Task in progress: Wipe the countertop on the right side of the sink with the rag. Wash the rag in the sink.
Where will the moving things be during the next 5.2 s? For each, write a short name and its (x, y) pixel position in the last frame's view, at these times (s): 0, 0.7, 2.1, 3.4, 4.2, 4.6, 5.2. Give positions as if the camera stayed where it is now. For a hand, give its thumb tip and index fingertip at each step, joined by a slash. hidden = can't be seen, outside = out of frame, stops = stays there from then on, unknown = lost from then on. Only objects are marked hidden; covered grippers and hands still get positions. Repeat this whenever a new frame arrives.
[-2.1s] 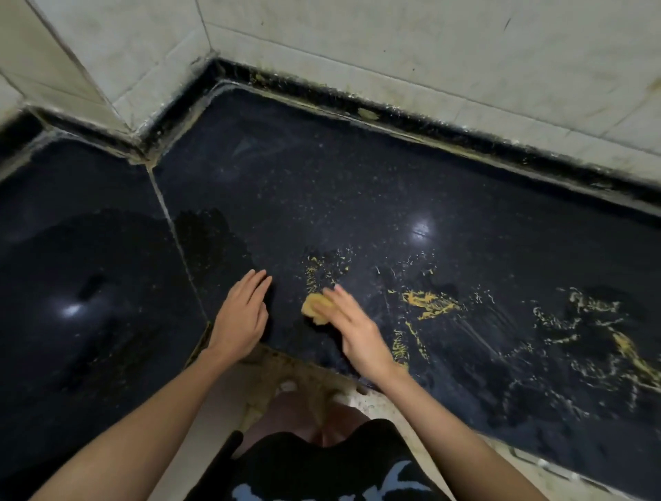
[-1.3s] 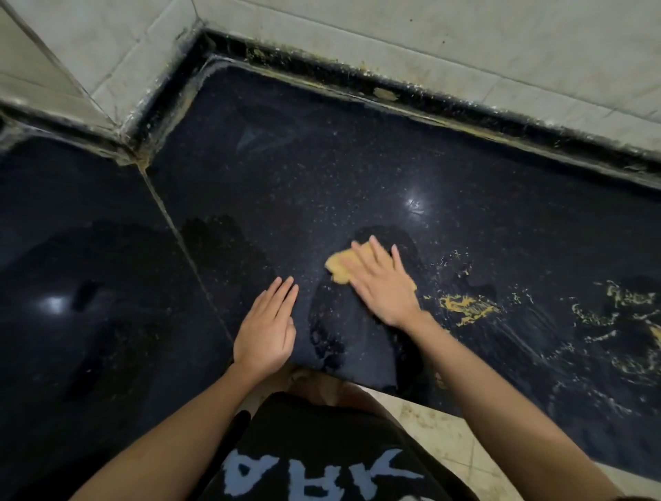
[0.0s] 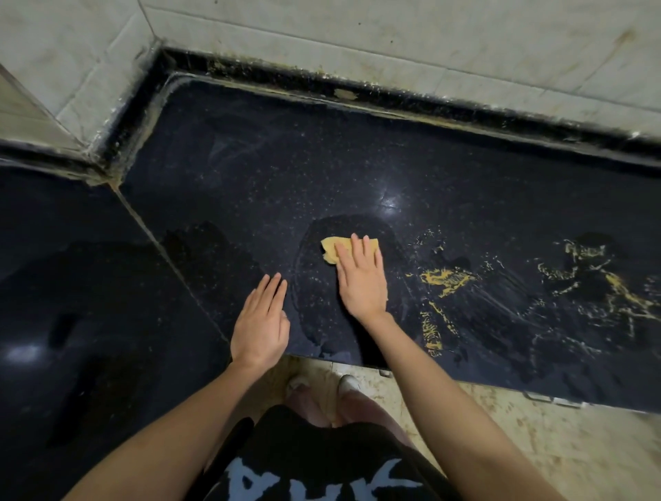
yellow rag: (343, 249) (284, 328) (342, 267) outside outside outside outside
left hand: (281, 309)/(278, 288) (257, 313)/(257, 293) (288, 301)/(287, 271) outside outside outside outside
right hand: (339, 264)/(340, 250) (291, 347)/(275, 329) (362, 287)/(345, 259) outside outside outside outside

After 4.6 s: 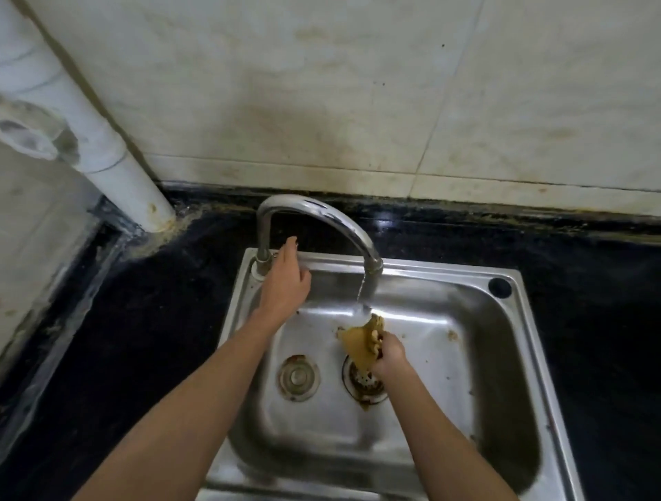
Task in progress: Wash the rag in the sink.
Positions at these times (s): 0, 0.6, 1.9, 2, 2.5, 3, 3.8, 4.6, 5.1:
yellow rag: (362, 342) (351, 320) (354, 318) (355, 319) (373, 324) (349, 316) hidden (353, 318) (355, 308)
chrome faucet lever: (296, 258) (297, 268) (297, 276) stops
left hand: (305, 267)/(290, 233) (298, 316)/(295, 275) (351, 295)/(346, 296) (343, 299)/(344, 300) (370, 309)/(375, 300) (334, 303)/(336, 292) (363, 311)/(371, 319) (341, 302)/(343, 298) (348, 306)/(362, 311)
right hand: (375, 329)/(359, 332) (370, 312)/(358, 309) (373, 313)/(361, 319) (372, 312)/(364, 316) (377, 304)/(360, 307) (374, 302)/(366, 304) (360, 306)/(354, 310) (372, 309)/(362, 312) (322, 315)/(328, 314)

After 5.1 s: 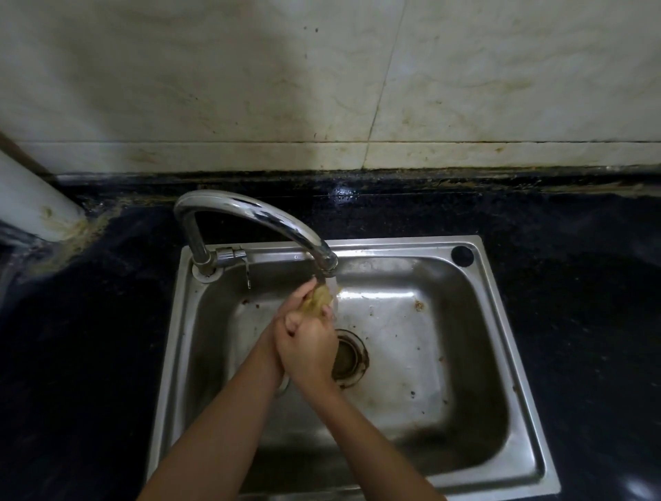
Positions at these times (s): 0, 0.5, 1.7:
yellow rag: (316, 302) hidden (315, 321)
left hand: (309, 300)/(325, 303) (325, 301)/(331, 311) (307, 315)/(317, 317)
right hand: (280, 318)/(288, 311) (319, 298)/(310, 317) (320, 285)/(317, 291)

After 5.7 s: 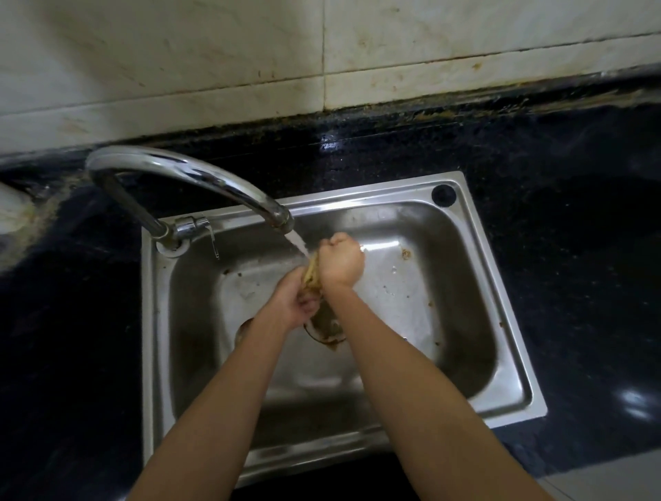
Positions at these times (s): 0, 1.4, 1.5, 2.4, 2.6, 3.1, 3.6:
yellow rag: (311, 275) hidden hidden (287, 266) (291, 260) (306, 265) (320, 270)
left hand: (315, 260)/(321, 272) (299, 264)/(302, 265) (306, 262)/(319, 266) (272, 272)/(279, 274) (285, 256)/(298, 262) (304, 255)/(316, 258) (298, 238)/(309, 246)
right hand: (326, 244)/(323, 254) (289, 268)/(280, 277) (307, 257)/(295, 265) (298, 252)/(295, 246) (276, 259)/(288, 275) (296, 246)/(293, 254) (341, 256)/(342, 262)

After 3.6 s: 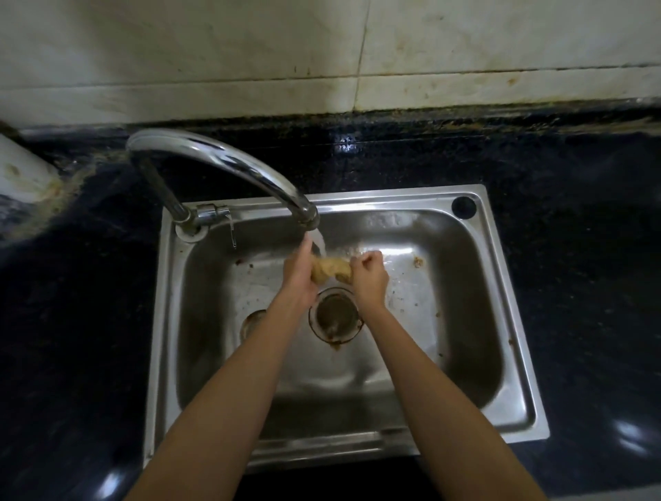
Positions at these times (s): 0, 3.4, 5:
right hand: (355, 258)/(355, 264) (319, 248)/(313, 261) (292, 235)/(291, 252)

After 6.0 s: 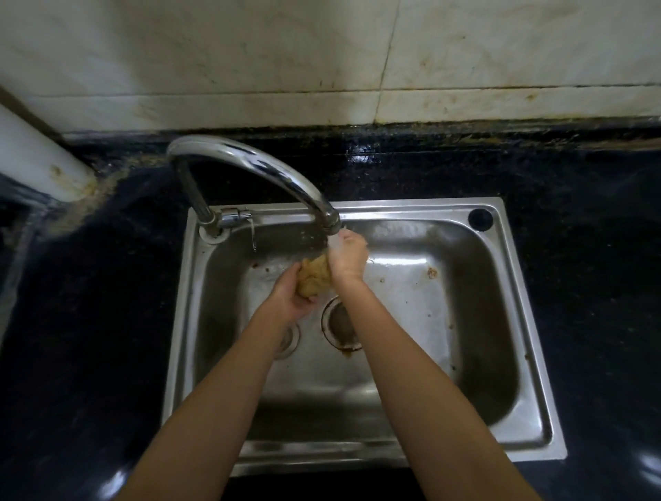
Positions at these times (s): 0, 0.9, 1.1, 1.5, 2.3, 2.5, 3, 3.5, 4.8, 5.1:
yellow rag: (314, 276) (322, 281) (339, 277) (348, 285) (404, 354) (405, 349) (387, 364) (410, 344) hidden hidden
chrome faucet lever: (252, 232) (236, 200) (234, 195) (240, 213) stops
left hand: (297, 265)/(311, 269) (243, 203)/(261, 205) (242, 202)/(260, 198) (327, 289)/(351, 313) (402, 337)/(431, 359) (415, 353)/(428, 357) (392, 380)/(396, 382) unknown
right hand: (331, 228)/(328, 247) (325, 247)/(329, 248) (329, 251)/(334, 248) (349, 284)/(345, 260) (394, 317)/(373, 287) (393, 305)/(385, 280) (380, 333)/(384, 346) (430, 345)/(399, 279) (380, 283)/(391, 311) (375, 300)/(376, 312)

